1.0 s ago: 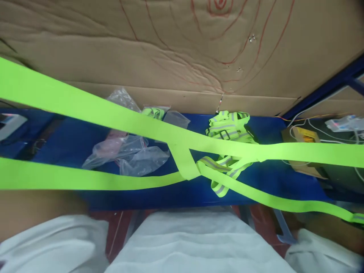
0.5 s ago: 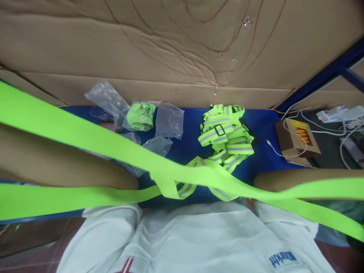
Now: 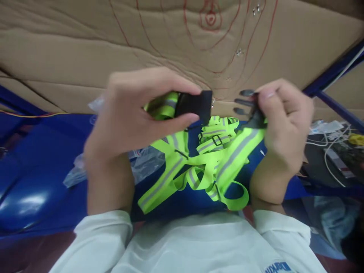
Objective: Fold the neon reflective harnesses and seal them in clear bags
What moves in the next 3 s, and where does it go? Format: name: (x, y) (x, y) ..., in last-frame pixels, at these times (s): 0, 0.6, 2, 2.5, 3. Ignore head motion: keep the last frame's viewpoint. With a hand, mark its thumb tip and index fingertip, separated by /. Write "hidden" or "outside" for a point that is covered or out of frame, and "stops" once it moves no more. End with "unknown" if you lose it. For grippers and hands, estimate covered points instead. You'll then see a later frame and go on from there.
neon reflective harness with black buckle: (202, 152) (199, 151) (210, 142) (198, 127) (198, 125)
left hand: (196, 112)/(194, 90) (203, 120)/(207, 102) (224, 139)/(235, 66) (207, 87)/(211, 86) unknown

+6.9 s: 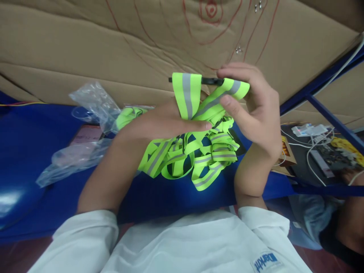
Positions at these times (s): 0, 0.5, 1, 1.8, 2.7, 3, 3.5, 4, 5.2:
neon reflective harness with black buckle: (193, 114) (194, 117) (193, 110) (205, 110) (209, 109) (207, 113) (213, 107) (195, 107) (209, 93)
left hand: (214, 125)/(219, 104) (215, 92)/(218, 90) (211, 108)/(213, 93) (218, 128)/(220, 116) (221, 132)/(221, 120) (220, 140)/(221, 139) (223, 136)/(221, 136) (215, 122)/(210, 125) (216, 119)/(212, 115)
right hand: (222, 102)/(215, 76) (212, 86)/(213, 64) (210, 78)/(194, 88) (222, 80)/(216, 79) (201, 124)/(198, 97) (199, 126)/(199, 104) (222, 92)/(211, 101) (203, 101)/(189, 85) (211, 85)/(214, 76)

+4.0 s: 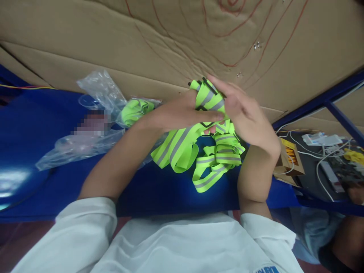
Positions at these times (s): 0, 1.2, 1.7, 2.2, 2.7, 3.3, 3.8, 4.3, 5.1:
neon reflective harness with black buckle: (206, 105) (223, 90) (218, 93) (215, 79) (209, 102) (218, 111) (234, 83) (226, 82) (229, 84)
left hand: (225, 122)/(219, 125) (227, 120)/(222, 115) (223, 116)/(226, 105) (211, 109)/(208, 95) (220, 120)/(221, 106) (229, 134)/(230, 120) (223, 117)/(222, 113) (211, 108)/(204, 109) (227, 123)/(232, 105)
right hand: (216, 98)/(202, 80) (227, 81)/(230, 72) unknown

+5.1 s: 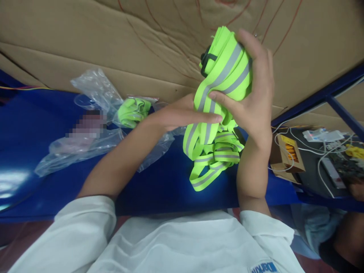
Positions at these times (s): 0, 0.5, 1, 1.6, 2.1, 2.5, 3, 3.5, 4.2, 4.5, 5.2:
neon reflective harness with black buckle: (223, 80) (222, 93) (222, 96) (208, 98) (205, 83) (225, 73) (208, 73) (188, 86) (238, 60) (301, 42) (234, 73)
left hand: (223, 120)/(229, 102) (228, 127)/(228, 112) (222, 134)/(212, 134) (213, 130)/(217, 109) (223, 116)/(222, 95) (219, 117)/(218, 104) (210, 68)/(187, 85) (182, 44)/(195, 52) (177, 78)/(168, 86) unknown
right hand: (211, 96)/(232, 34) (223, 78)/(232, 66) (228, 89)/(223, 92) (219, 72)/(210, 90) (198, 108)/(205, 55) (225, 74)/(244, 41) (227, 55)/(210, 55) (206, 68)/(190, 58) (221, 72)/(239, 47) (271, 58)/(313, 13) (218, 93)/(236, 62)

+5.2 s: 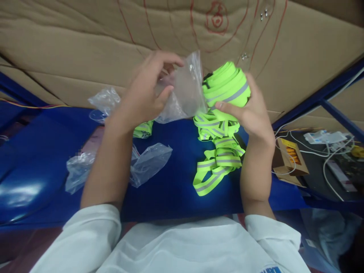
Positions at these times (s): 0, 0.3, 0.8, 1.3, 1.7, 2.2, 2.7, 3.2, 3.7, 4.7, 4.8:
neon reflective harness with black buckle: (227, 87) (233, 87) (230, 97) (218, 92) (224, 97) (220, 93) (218, 103) (213, 122) (212, 126) (215, 122) (217, 124)
small clear zip bag: (183, 91) (176, 92) (175, 100) (180, 109) (180, 98) (186, 106) (168, 100) (175, 115) (180, 120) (177, 132) (176, 133)
left hand: (181, 90)/(189, 65) (182, 86)/(189, 67) (186, 91)/(193, 69) (211, 130)/(213, 54) (210, 121)/(209, 51) (205, 123)/(220, 56) (204, 119)/(221, 66) (208, 129)/(222, 90) (206, 131)/(219, 98) unknown
right hand: (215, 104)/(229, 78) (221, 103)/(233, 77) (223, 115)/(227, 86) (213, 109)/(210, 92) (215, 112)/(221, 85) (215, 108)/(207, 90) (203, 117)/(209, 90) (204, 113)/(206, 107) (203, 114)/(208, 112) (209, 109)/(212, 110) (208, 109)/(213, 111)

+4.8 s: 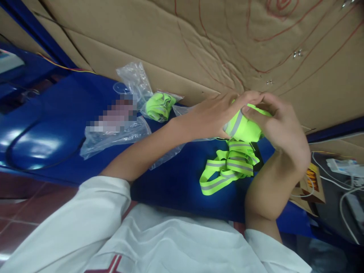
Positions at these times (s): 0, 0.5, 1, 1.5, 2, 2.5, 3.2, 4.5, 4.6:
neon reflective harness with black buckle: (246, 125) (244, 129) (242, 113) (227, 114) (222, 141) (229, 142) (239, 139) (206, 133) (206, 133)
small clear zip bag: (202, 125) (202, 126) (201, 108) (212, 111) (221, 140) (229, 139) (242, 135) (208, 130) (208, 130)
crumpled clear plastic bags: (125, 136) (125, 136) (125, 136) (125, 136) (125, 136) (142, 151) (191, 121) (177, 126) (177, 126)
left hand: (229, 131)/(255, 96) (232, 135)/(258, 105) (224, 125)/(261, 87) (244, 120)/(268, 85) (217, 134)/(231, 127) (166, 164)/(166, 141) (205, 100)/(204, 90) (198, 111)/(204, 112) (201, 117)/(204, 116)
right hand: (242, 107)/(244, 110) (234, 115)/(238, 112) (238, 111)/(244, 106) (242, 114)/(226, 129) (233, 133)/(226, 137) (243, 134)/(234, 135) (253, 122)/(245, 119) (229, 128)/(231, 128) (229, 130)/(231, 129)

